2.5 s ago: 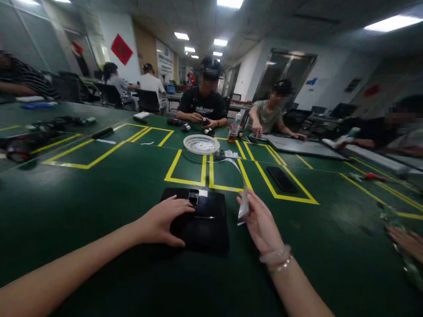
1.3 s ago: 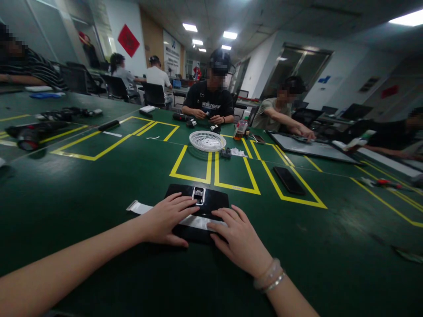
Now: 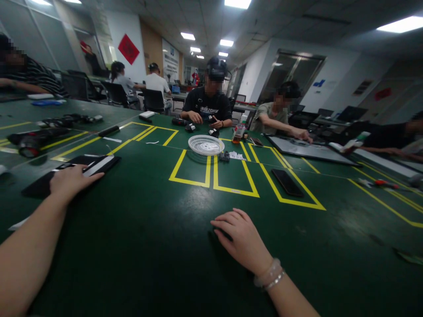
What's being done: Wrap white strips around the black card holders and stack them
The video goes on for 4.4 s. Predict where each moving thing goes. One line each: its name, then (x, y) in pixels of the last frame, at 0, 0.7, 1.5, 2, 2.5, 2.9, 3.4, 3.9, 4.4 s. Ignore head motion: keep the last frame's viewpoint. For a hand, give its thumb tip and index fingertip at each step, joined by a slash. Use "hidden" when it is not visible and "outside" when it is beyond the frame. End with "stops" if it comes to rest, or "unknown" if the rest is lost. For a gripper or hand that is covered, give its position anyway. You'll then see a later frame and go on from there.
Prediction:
black rectangular holder: (74, 174) (72, 176) (72, 177) (75, 176) (190, 210) (200, 218) (196, 216) (196, 216) (110, 161)
white flat ribbon strip: (69, 185) (114, 178) (233, 180) (242, 185) (249, 180) (206, 186) (180, 222) (182, 223) (101, 177)
left hand: (105, 176)/(98, 187) (135, 176)/(137, 171) (118, 173)/(97, 169) (107, 174)/(93, 174) (180, 231)/(191, 201) (190, 236)/(200, 211) (186, 238)/(195, 230) (188, 244)/(200, 211) (133, 173)/(121, 159)
right hand: (219, 230)/(210, 225) (219, 228)/(209, 220) (245, 200)/(245, 193) (253, 196)/(249, 194) (253, 196)/(250, 193) (230, 211)/(226, 200) (216, 237)/(204, 229) (217, 231)/(208, 219) (219, 230)/(210, 221)

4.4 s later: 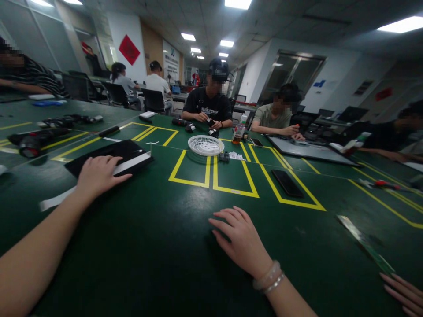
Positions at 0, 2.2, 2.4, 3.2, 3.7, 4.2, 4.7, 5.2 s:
black rectangular holder: (109, 161) (84, 173) (134, 172) (193, 215) (190, 217) (185, 209) (99, 170) (83, 175)
white flat ribbon strip: (100, 177) (249, 180) (251, 183) (183, 210) (175, 225) (171, 216) (89, 182) (78, 187)
left hand: (132, 174)/(121, 159) (112, 175)/(99, 170) (144, 186)/(138, 168) (184, 226)/(197, 220) (185, 243)/(192, 233) (182, 231)/(191, 203) (123, 174)/(111, 165) (111, 175)/(101, 176)
right hand: (218, 231)/(209, 221) (254, 197)/(256, 193) (256, 196)/(257, 193) (217, 226)/(210, 217) (210, 241)/(202, 234) (217, 229)/(209, 218) stops

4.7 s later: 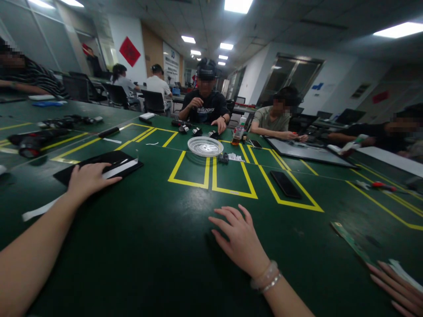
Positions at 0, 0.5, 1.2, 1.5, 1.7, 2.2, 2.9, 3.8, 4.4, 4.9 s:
black rectangular holder: (99, 171) (83, 175) (85, 176) (85, 176) (85, 176) (83, 176) (179, 199) (189, 218) (182, 208) (96, 166)
white flat ribbon strip: (89, 182) (78, 188) (170, 213) (175, 218) (176, 221) (245, 182) (257, 186) (173, 226) (169, 215) (85, 178)
left hand: (123, 174)/(111, 165) (111, 175)/(101, 177) (172, 218)/(180, 211) (176, 228)/(186, 220) (179, 230)/(188, 218) (115, 177)/(106, 181) (174, 216)/(178, 189) (188, 240)/(187, 231) (184, 234)/(191, 200) (119, 172)/(105, 161)
right hand: (217, 230)/(209, 220) (216, 230)/(209, 221) (209, 242)/(204, 225) (206, 252)/(201, 229) (207, 247)/(200, 228) (251, 198)/(250, 197) (257, 200)/(257, 196) (210, 239)/(200, 231) (217, 226)/(209, 217) (217, 229)/(208, 221)

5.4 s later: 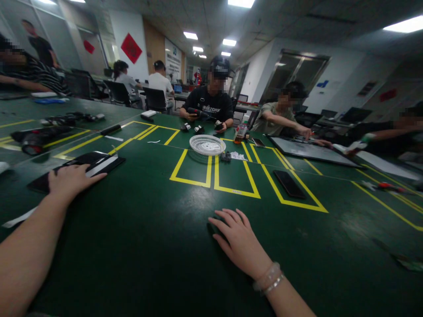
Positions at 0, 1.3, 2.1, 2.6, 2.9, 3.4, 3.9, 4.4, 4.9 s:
black rectangular holder: (78, 173) (79, 176) (134, 180) (164, 182) (198, 227) (198, 225) (197, 224) (177, 191) (97, 169)
white flat ribbon strip: (69, 185) (181, 210) (247, 181) (252, 184) (239, 178) (180, 227) (178, 229) (162, 198) (86, 181)
left hand: (109, 174)/(99, 179) (172, 206)/(178, 189) unknown
right hand: (217, 235)/(209, 220) (220, 227)/(215, 221) (255, 198)/(254, 195) (257, 197)/(254, 195) (248, 200)/(245, 193) (215, 245)/(205, 239) (207, 249)/(204, 243) (218, 233)/(214, 232) (216, 241)/(208, 230)

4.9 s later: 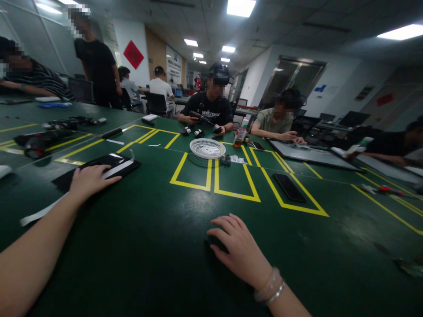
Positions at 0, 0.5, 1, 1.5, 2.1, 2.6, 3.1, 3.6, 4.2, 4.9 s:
black rectangular holder: (98, 173) (93, 174) (94, 176) (94, 176) (94, 176) (141, 176) (196, 223) (193, 220) (194, 221) (163, 180)
white flat ribbon strip: (86, 185) (82, 189) (94, 185) (179, 229) (220, 188) (243, 186) (241, 183) (173, 232) (177, 231) (148, 193)
left hand: (121, 175)/(110, 167) (121, 175)/(104, 172) (122, 176)/(108, 177) (180, 239)/(190, 226) (119, 177)/(103, 169) (150, 190)/(145, 173) (188, 254)/(200, 220) (190, 245)/(191, 236) (190, 254)/(199, 214) (167, 200)/(166, 182)
right hand: (216, 245)/(207, 234) (213, 246)/(206, 222) (223, 241)/(205, 222) (210, 248)/(203, 240) (240, 206)/(237, 205) (252, 202)/(250, 198) (241, 208)/(237, 197) (216, 240)/(204, 233) (212, 245)/(203, 235) (222, 231)/(213, 217)

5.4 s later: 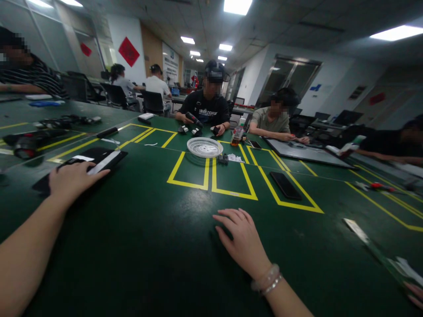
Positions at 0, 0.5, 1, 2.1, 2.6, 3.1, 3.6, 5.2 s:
black rectangular holder: (82, 171) (65, 179) (65, 179) hidden (76, 179) (193, 225) (195, 225) (100, 169)
white flat ribbon strip: (78, 180) (67, 188) (148, 186) (221, 185) (235, 183) (226, 180) (183, 227) (92, 179)
left hand: (112, 170)/(93, 165) (101, 176)/(82, 176) (150, 189)/(154, 179) unknown
right hand: (221, 227)/(212, 218) (221, 227)/(214, 218) (219, 229)/(211, 220) (240, 203)/(236, 199) (245, 202)/(241, 199) (240, 204)/(235, 199) (214, 240)/(205, 233) (223, 225)/(215, 218)

